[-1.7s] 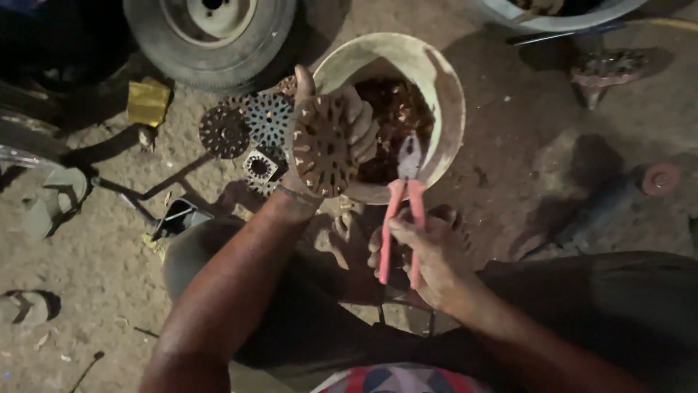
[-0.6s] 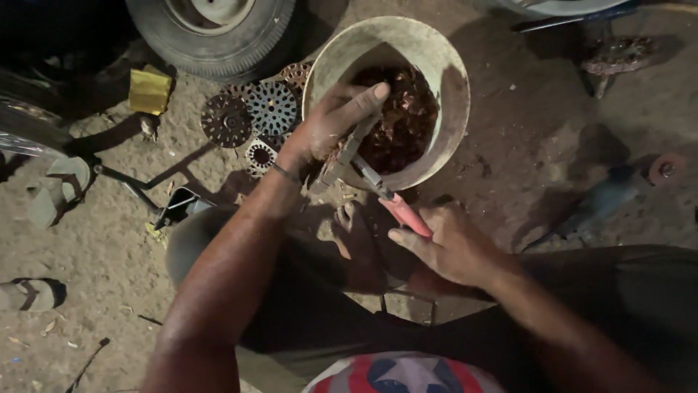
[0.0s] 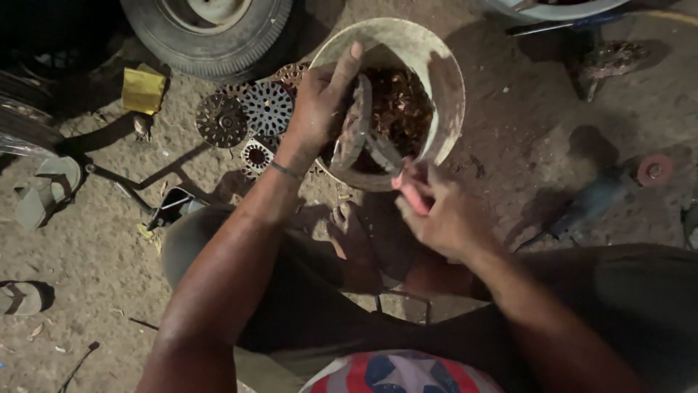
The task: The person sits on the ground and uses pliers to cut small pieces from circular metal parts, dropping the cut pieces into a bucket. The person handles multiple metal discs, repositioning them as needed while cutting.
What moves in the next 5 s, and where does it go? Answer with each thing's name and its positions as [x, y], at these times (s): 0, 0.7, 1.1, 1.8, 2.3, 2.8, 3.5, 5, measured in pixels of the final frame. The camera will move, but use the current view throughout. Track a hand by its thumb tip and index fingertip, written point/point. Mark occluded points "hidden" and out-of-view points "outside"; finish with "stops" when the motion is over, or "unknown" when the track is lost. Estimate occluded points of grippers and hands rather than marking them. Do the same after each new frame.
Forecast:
pliers with pink handles: [404, 178] [379, 208] [391, 206] [389, 210] [386, 217] [384, 208] [415, 178] [378, 199]
round slotted metal stator disc: [352, 124] [342, 131] [338, 132] [345, 148] [368, 143] [348, 133] [332, 129] [337, 138]
left hand: [354, 57]/[357, 94] [319, 60]/[360, 111] [316, 58]/[363, 113] [376, 88]/[387, 136] [376, 83]/[382, 123] [314, 63]/[345, 106] [315, 46]/[363, 102] [313, 47]/[356, 105]
right hand: [402, 197]/[423, 172] [372, 252]/[359, 237] [389, 252]/[372, 236] [400, 249]/[388, 219] [380, 247]/[377, 236] [377, 245]/[366, 231] [404, 207]/[398, 224] [387, 225]/[387, 245]

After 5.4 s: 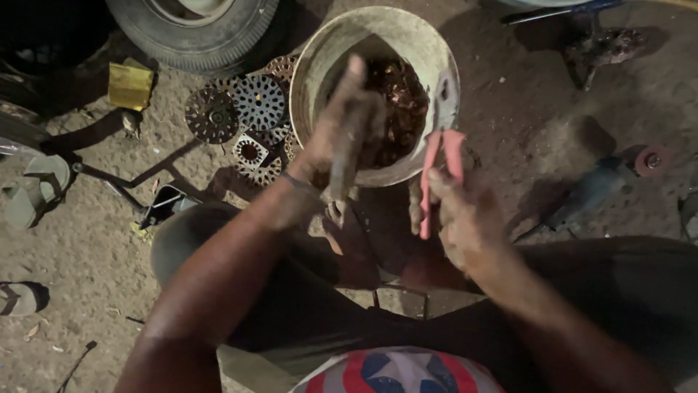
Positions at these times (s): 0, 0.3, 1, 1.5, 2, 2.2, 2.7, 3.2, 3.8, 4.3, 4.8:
pliers with pink handles: [444, 151] [382, 185] [409, 152] [411, 151] [401, 162] [442, 137] [391, 187] [382, 196] [392, 183] [389, 190] [380, 194]
round slotted metal stator disc: [347, 151] [334, 127] [329, 128] [332, 131] [333, 143] [340, 142] [327, 131] [330, 131] [311, 126] [318, 127] [298, 111]
left hand: [354, 62]/[369, 123] [315, 45]/[342, 101] [324, 41]/[390, 72] [335, 51]/[391, 108] [338, 51]/[373, 107] [333, 52]/[371, 103] [318, 40]/[351, 85] [313, 44]/[351, 84] [263, 48]/[335, 78] [266, 42]/[342, 72] [243, 31]/[320, 64]
right hand: [429, 172]/[418, 175] [377, 222]/[378, 218] [423, 199]/[425, 165] [424, 194]/[432, 171] [399, 190]/[407, 197] [420, 169]/[425, 178] [391, 223]/[397, 200] [383, 229]/[385, 226] [390, 210]/[378, 221] [381, 223]/[379, 211] [379, 228]/[381, 193]

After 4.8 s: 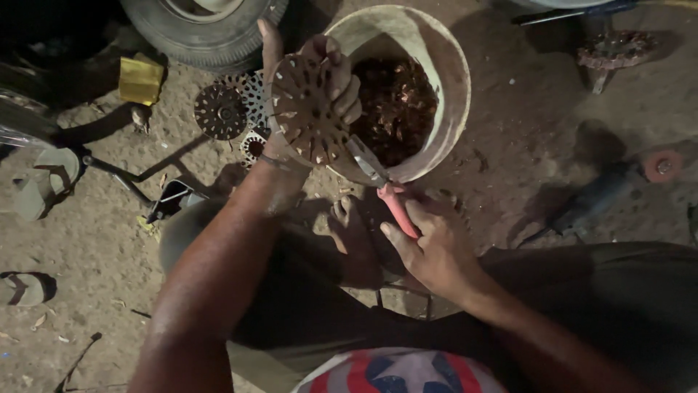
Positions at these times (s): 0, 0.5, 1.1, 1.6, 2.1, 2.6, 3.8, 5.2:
pliers with pink handles: [388, 193] [388, 197] [383, 208] [451, 142] [482, 123] [508, 116] [485, 123] [552, 110]
round slotted metal stator disc: [309, 109] [330, 125] [325, 110] [398, 116] [428, 134] [451, 126] [432, 133] [481, 116]
left hand: [256, 27]/[332, 62] [284, 44]/[355, 72] [281, 45]/[329, 86] [371, 57]/[378, 96] [403, 83]/[388, 106] [376, 70]/[367, 79] [411, 115]/[404, 98] [430, 149]/[432, 111]
right hand: [387, 227]/[389, 193] [381, 227]/[383, 189] [385, 240]/[379, 236] [434, 168]/[429, 161] [460, 155]/[467, 142] [484, 148]/[486, 137] [445, 158]/[472, 107] [519, 135]/[521, 116]

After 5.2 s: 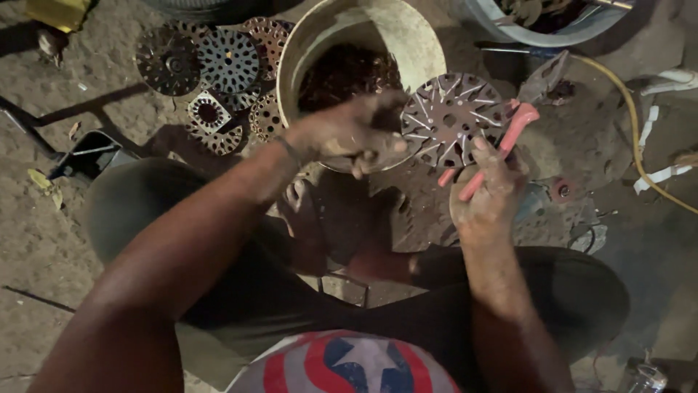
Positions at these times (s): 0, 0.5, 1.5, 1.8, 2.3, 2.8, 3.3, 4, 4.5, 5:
pliers with pink handles: [513, 127] [513, 130] [505, 111] [474, 113] [404, 147] [420, 151] [390, 150] [389, 165] stops
round slotted metal stator disc: [453, 121] [459, 120] [389, 93] [401, 100] [373, 44] [374, 46] [332, 39] [355, 35] [363, 51] [385, 82]
left hand: [402, 144]/[405, 109] [379, 75]/[371, 102] [381, 63]/[392, 70] [383, 71]/[402, 77] [363, 29]/outside [378, 54]/[383, 15] [324, 9]/[329, 11] outside [317, 11]/[340, 21] [329, 21]/[365, 15]
right hand: [483, 144]/[486, 128] [492, 151]/[493, 138] [464, 140]/[466, 136] [441, 154]/[444, 143] [415, 188]/[393, 150] [436, 192]/[418, 185] [379, 163]/[392, 154] [389, 198]/[373, 191] [392, 206]/[372, 210] [401, 203]/[373, 195]

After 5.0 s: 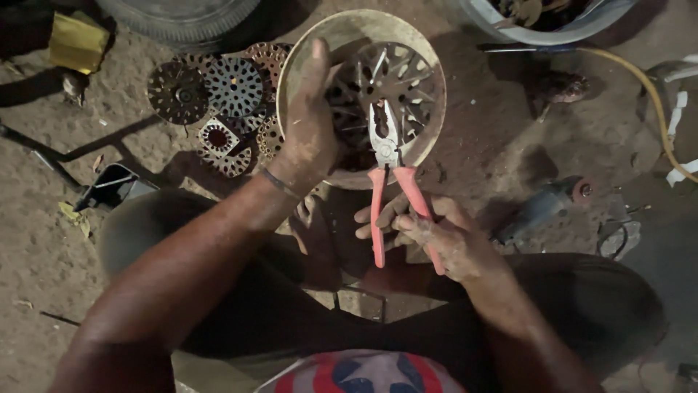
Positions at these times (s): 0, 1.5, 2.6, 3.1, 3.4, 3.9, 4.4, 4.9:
pliers with pink handles: [393, 182] [400, 171] [376, 195] [394, 173] [402, 176] [404, 180] [384, 181] [407, 186]
round slotted metal stator disc: [382, 96] [390, 114] [324, 67] [346, 81] [372, 110] [370, 108] [353, 100] [385, 111]
left hand: [319, 44]/[357, 33] [351, 70]/[380, 70] [281, 20]/[335, 30] [295, 30]/[351, 32] [360, 76]/[386, 69] [378, 99]/[379, 69] [363, 83]/[354, 56] [403, 100]/[377, 55]
right hand: [405, 217]/[377, 209] [396, 201]/[385, 175] [371, 215]/[367, 210] [388, 204]/[393, 184] [393, 202]/[396, 169] [395, 208]/[417, 209] [377, 206]/[386, 214] [392, 205]/[393, 202]

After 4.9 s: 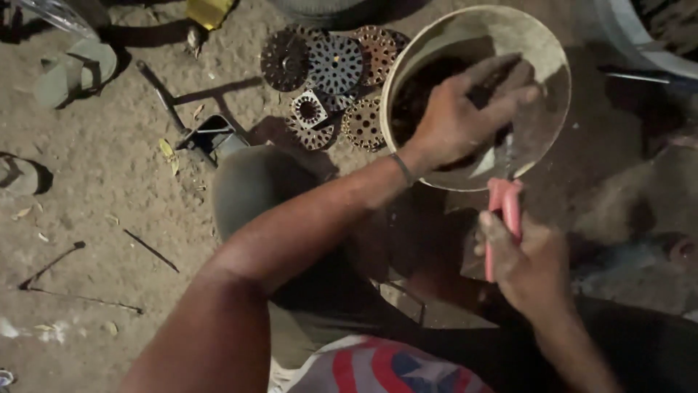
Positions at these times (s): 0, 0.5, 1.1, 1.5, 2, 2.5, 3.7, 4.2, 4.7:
pliers with pink handles: [505, 196] [488, 195] [458, 204] [530, 167] [487, 187] [533, 161] [536, 176] [534, 183] [500, 176]
round slotted metal stator disc: [502, 115] [472, 71] [471, 61] [490, 107] [446, 56] [496, 118] [500, 82] [519, 84] [492, 100]
left hand: [530, 107]/[507, 56] [447, 20]/[489, 33] outside/[492, 21] [485, 48]/[508, 58] [434, 0]/[475, 21] [513, 89]/[507, 52] [493, 53]/[506, 26] [513, 73]/[516, 61] [500, 83]/[498, 50]
right hand: [484, 212]/[482, 210] [473, 215]/[465, 226] [449, 233]/[451, 219] [502, 203]/[529, 168] [476, 212]/[496, 199] [515, 184]/[509, 168] [557, 216]/[516, 195] [560, 213]/[522, 213] [495, 190]/[479, 189]

